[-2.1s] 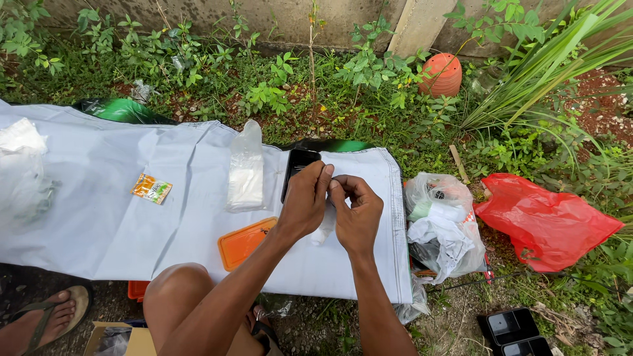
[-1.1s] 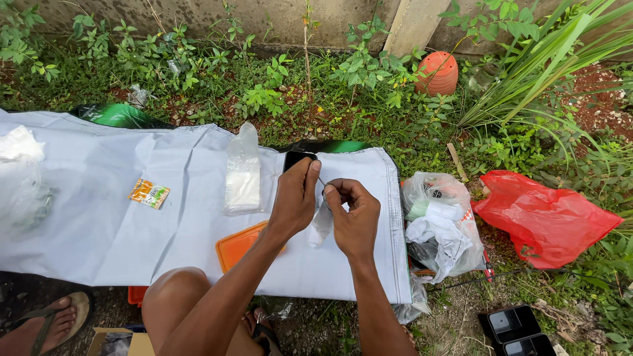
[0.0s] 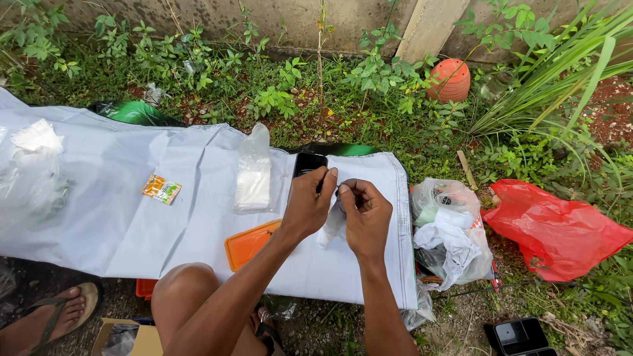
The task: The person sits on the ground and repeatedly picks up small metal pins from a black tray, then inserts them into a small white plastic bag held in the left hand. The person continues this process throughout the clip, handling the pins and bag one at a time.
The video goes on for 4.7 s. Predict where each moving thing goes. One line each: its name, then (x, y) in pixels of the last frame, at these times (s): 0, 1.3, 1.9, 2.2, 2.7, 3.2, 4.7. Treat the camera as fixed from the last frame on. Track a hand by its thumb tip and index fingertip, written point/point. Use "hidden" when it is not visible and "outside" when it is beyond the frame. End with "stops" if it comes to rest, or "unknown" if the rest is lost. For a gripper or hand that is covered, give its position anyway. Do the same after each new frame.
small stained white cloth: (332, 222) (334, 222) (338, 219) (351, 210) (349, 214) (344, 215) (349, 211)
small metal pin: (336, 186) (336, 183) (340, 168) (354, 178) stops
left hand: (333, 166)/(330, 195) (334, 167)/(335, 177) (343, 174)/(346, 170) (349, 186)/(351, 180) stops
right hand: (342, 187)/(339, 186) (345, 189)/(343, 190) (356, 184)/(351, 186) (367, 175)/(368, 170) (361, 174)/(383, 174) (351, 180)/(371, 178) (361, 171)/(375, 176)

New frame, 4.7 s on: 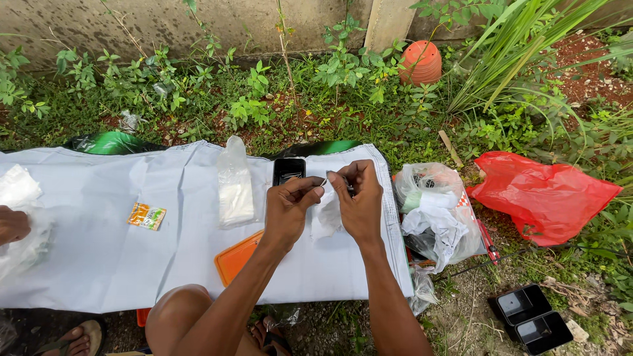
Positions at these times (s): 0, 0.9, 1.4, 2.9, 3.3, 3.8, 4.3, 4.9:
left hand: (323, 189)/(323, 181) (318, 188)/(324, 182) (315, 187)/(325, 185) (315, 187)/(326, 198) (316, 187)/(326, 198) (322, 194)/(328, 200) (317, 192)/(324, 208) (325, 195)/(323, 212)
right hand: (331, 172)/(346, 174) (333, 173)/(348, 170) (329, 179)/(334, 175) (327, 181)/(344, 169) (327, 182)/(333, 174) (330, 181)/(332, 173) (329, 183)/(340, 167) (328, 184)/(329, 181)

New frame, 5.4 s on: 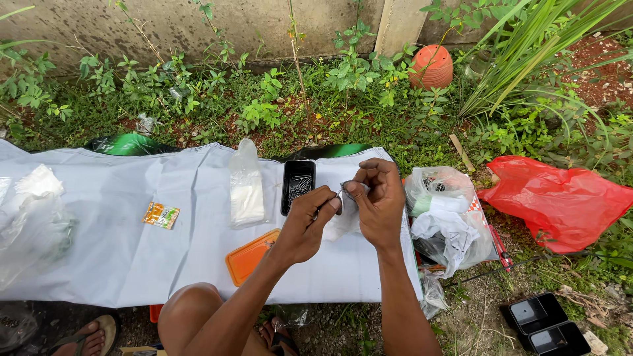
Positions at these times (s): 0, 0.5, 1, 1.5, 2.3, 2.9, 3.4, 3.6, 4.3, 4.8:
small metal pin: hidden hidden hidden (331, 186) hidden hidden hidden hidden (343, 192) hidden
left hand: (336, 196)/(338, 217) (334, 195)/(334, 212) (330, 196)/(333, 202) (324, 189)/(327, 208) (332, 192)/(335, 216) (332, 193)/(332, 218) (337, 196)/(329, 221) (336, 198)/(329, 221) (338, 194)/(335, 223) (338, 197)/(338, 196)
right hand: (349, 179)/(361, 166) (347, 181)/(363, 169) (340, 182)/(356, 173) (335, 183)/(342, 173) (348, 178)/(340, 184) (338, 189)/(342, 180) (345, 183)/(350, 171) (347, 183)/(354, 171) (351, 188)/(348, 178) (358, 182)/(347, 185)

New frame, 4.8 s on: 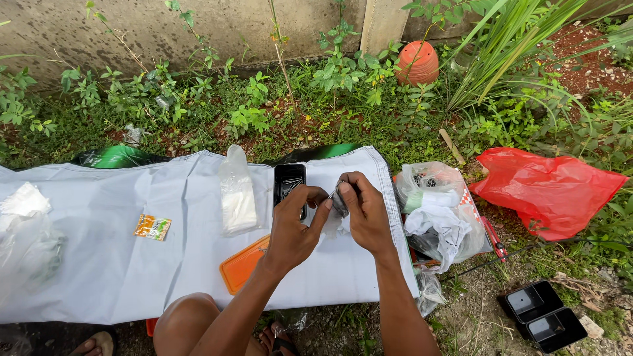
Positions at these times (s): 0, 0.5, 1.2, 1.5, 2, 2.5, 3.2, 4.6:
small stained white cloth: (337, 212) (333, 215) (331, 213) (333, 211) (334, 204) (325, 217) (325, 218) (319, 219)
small metal pin: hidden hidden (326, 192) (325, 196) (334, 174) (316, 180) (323, 176) (315, 181)
left hand: (327, 200)/(328, 199) (324, 197)/(327, 195) (318, 196)/(321, 197) (318, 199)/(324, 199) (318, 191)/(316, 192) (318, 189)/(318, 183) stops
right hand: (347, 183)/(336, 187) (332, 193)/(334, 179) (334, 186)/(344, 179) (331, 190)/(339, 183) (347, 182)/(346, 183) (323, 193)/(329, 188) stops

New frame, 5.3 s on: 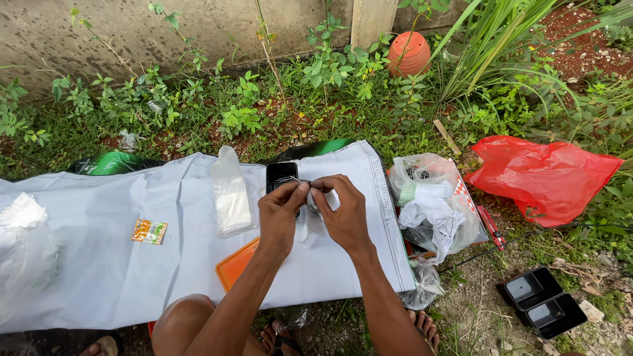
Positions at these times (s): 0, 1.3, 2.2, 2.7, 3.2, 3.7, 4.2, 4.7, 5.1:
small stained white cloth: (314, 216) (280, 200) (319, 207) (313, 205) (322, 212) (321, 211) (320, 214) (316, 213) (311, 215)
left hand: (306, 186)/(308, 184) (232, 170)/(237, 171) (303, 189)/(301, 184) (297, 174)/(301, 171) (302, 183)/(311, 186) (307, 185)/(308, 186) (311, 187)/(320, 188) (299, 178)/(302, 172) (294, 180)/(297, 174)
right hand: (315, 187)/(312, 184) (309, 190)/(310, 189) (367, 141)/(369, 150) (408, 174)/(410, 172) (410, 176)/(408, 178) (406, 166)/(387, 158) (316, 199)/(307, 180) (308, 189)/(311, 195) (301, 194)/(302, 201)

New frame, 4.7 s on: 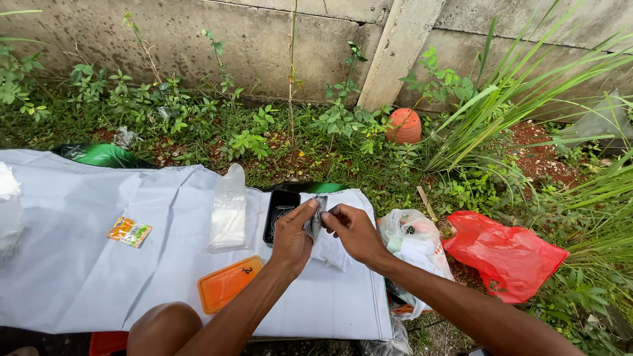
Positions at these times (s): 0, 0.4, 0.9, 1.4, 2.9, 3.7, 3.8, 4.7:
left hand: (317, 204)/(320, 200) (313, 204)/(316, 200) (319, 209)/(318, 208) (318, 207)/(316, 209) (318, 212)/(314, 218) (314, 211)/(308, 219) (320, 212)/(314, 219) (311, 206)/(311, 204)
right hand: (324, 215)/(324, 223) (317, 218)/(316, 226) (320, 215)/(319, 223) (318, 221)/(317, 229) (319, 223)/(312, 235) (316, 226)/(317, 240) (320, 224)/(318, 237) (324, 218)/(320, 231)

